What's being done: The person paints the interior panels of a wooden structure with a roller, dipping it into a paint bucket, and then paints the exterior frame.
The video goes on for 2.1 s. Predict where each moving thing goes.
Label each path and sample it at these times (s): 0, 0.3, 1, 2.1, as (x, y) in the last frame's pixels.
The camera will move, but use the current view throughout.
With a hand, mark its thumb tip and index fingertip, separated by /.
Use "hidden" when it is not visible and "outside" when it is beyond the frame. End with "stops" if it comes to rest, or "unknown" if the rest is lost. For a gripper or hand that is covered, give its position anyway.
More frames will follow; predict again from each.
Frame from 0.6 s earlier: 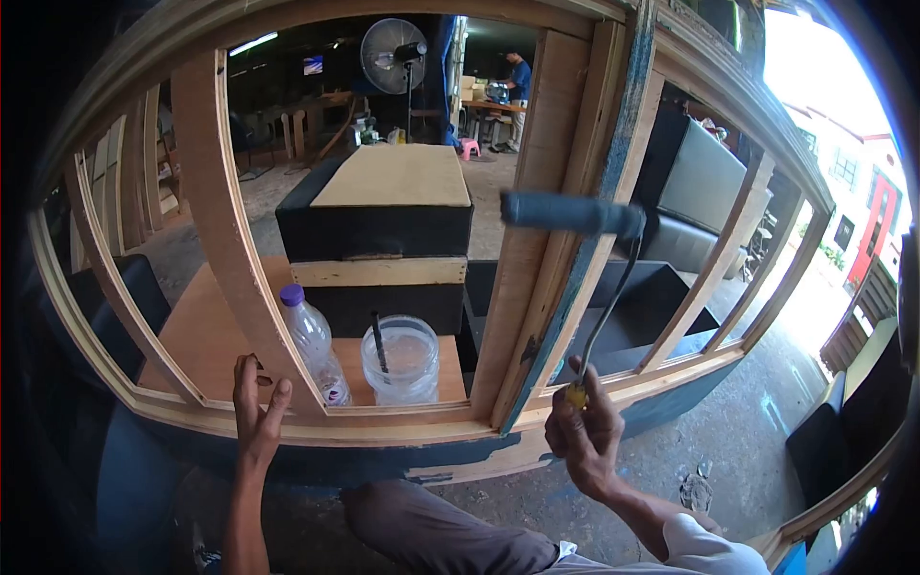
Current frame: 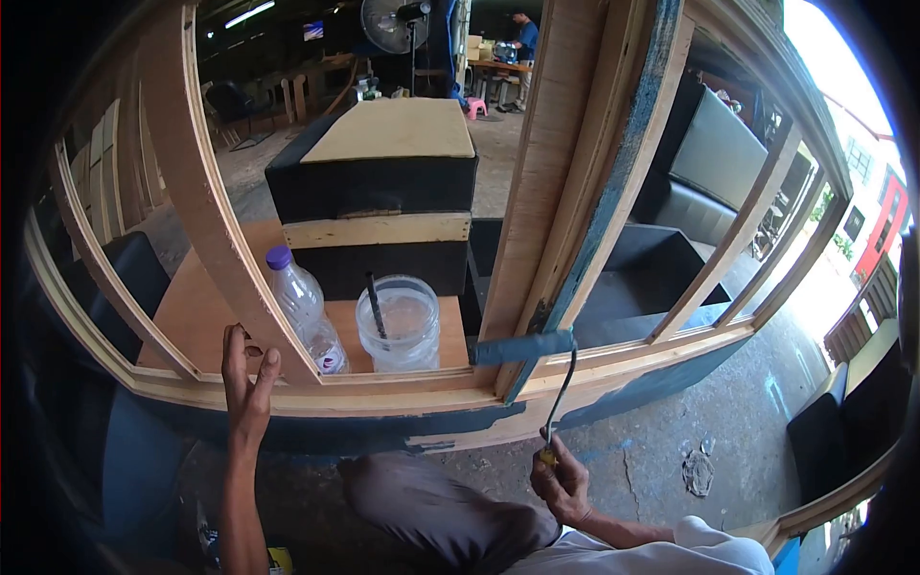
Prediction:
blue paint roller with yellow handle: (525, 348) (520, 357) (511, 375) (551, 230)
right hand: (538, 465)/(542, 432) (541, 470)/(543, 436) (532, 481)/(534, 453) (552, 415)/(561, 365)

